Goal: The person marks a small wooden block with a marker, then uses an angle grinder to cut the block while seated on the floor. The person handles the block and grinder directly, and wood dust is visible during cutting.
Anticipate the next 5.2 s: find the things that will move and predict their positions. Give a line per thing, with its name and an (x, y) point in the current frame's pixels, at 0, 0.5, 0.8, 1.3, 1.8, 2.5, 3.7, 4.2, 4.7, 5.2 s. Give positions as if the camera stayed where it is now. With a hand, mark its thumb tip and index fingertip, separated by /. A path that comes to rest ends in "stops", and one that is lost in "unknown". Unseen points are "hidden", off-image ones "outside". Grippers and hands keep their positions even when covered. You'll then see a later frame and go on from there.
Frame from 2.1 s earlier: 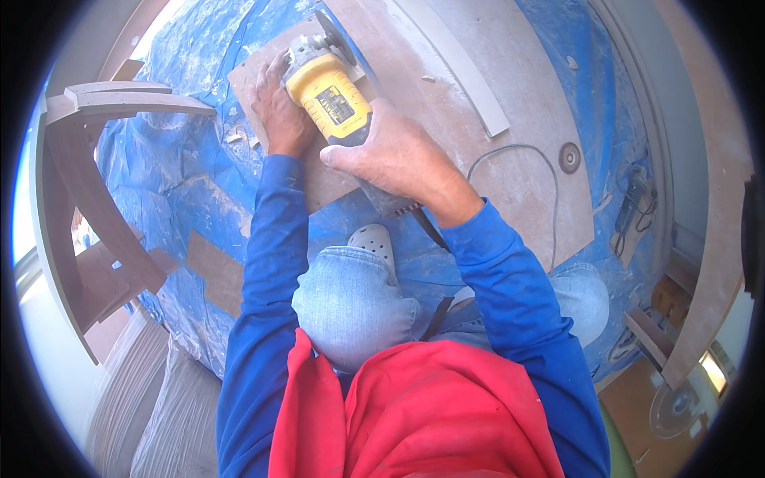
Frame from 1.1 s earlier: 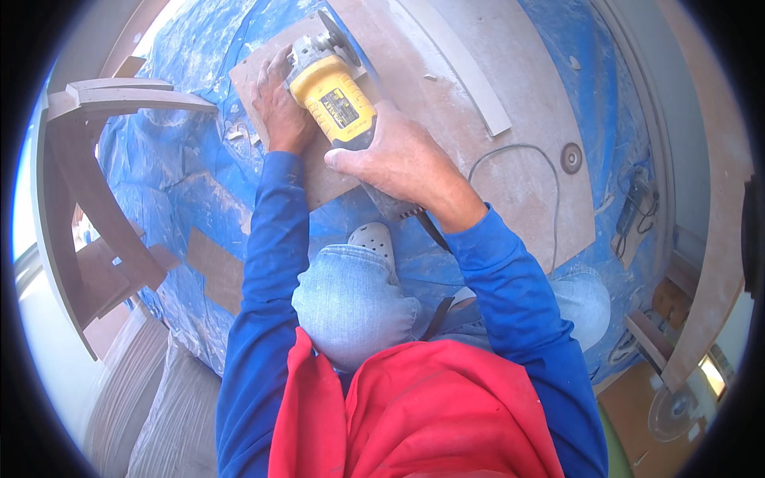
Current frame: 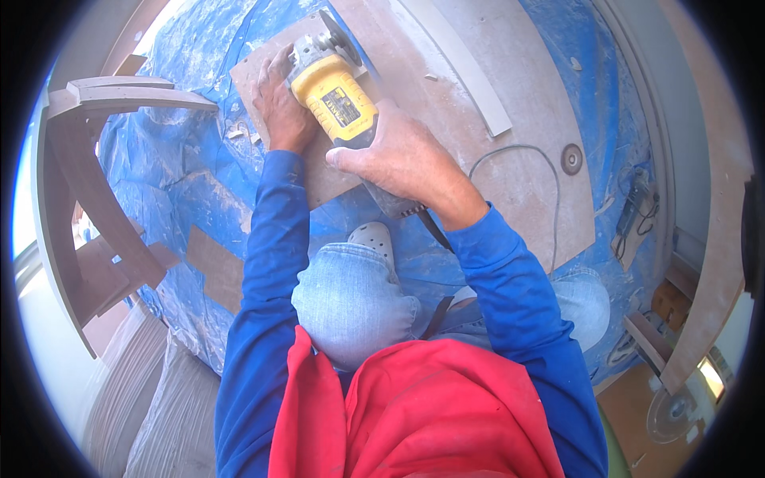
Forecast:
yellow angle grinder: (342, 106) (344, 111) (343, 108) (344, 110) (349, 118) (346, 111) (489, 88) (504, 118) (454, 144) (355, 148)
small pale wooden block: (360, 71) (360, 71) (360, 71) (359, 71) hidden hidden (326, 75) (336, 86) (344, 80) hidden
right hand: (336, 158)/(374, 129) (340, 162)/(371, 134) (338, 159)/(374, 130) (340, 161)/(376, 131) (347, 170)/(382, 141) (339, 161)/(375, 132) (446, 158)/(472, 108) (472, 184)/(490, 133) (421, 200)/(440, 150) (344, 188)/(369, 150)

